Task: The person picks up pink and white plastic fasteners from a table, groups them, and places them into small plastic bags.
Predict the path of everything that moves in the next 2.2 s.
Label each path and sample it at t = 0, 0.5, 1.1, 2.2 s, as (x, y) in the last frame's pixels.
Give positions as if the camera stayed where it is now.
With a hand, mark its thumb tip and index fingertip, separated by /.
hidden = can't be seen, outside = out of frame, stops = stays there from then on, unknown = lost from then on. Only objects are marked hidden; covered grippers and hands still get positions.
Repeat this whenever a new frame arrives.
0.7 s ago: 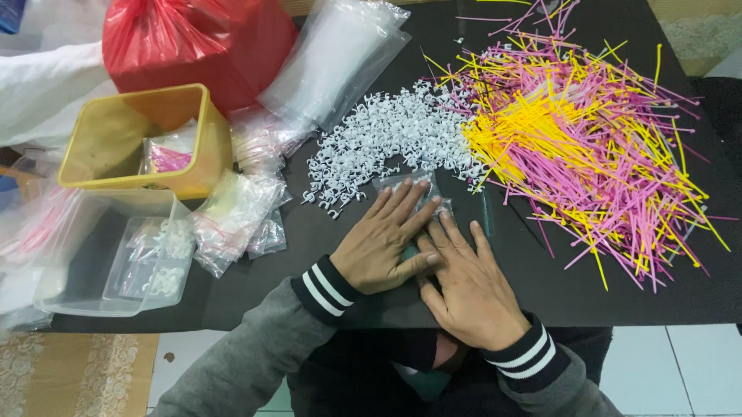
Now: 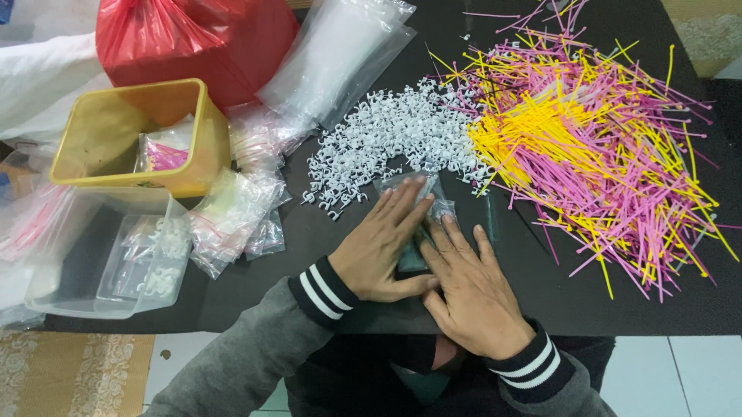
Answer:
small clear plastic bag: (419, 220) (417, 214) (442, 230) (117, 110)
left hand: (433, 280)/(431, 192) (416, 261)/(415, 251) (415, 245)/(417, 234) (106, 126)/(110, 94)
right hand: (430, 290)/(421, 237) (434, 277)/(420, 242) (487, 218)/(470, 232) (139, 109)/(162, 124)

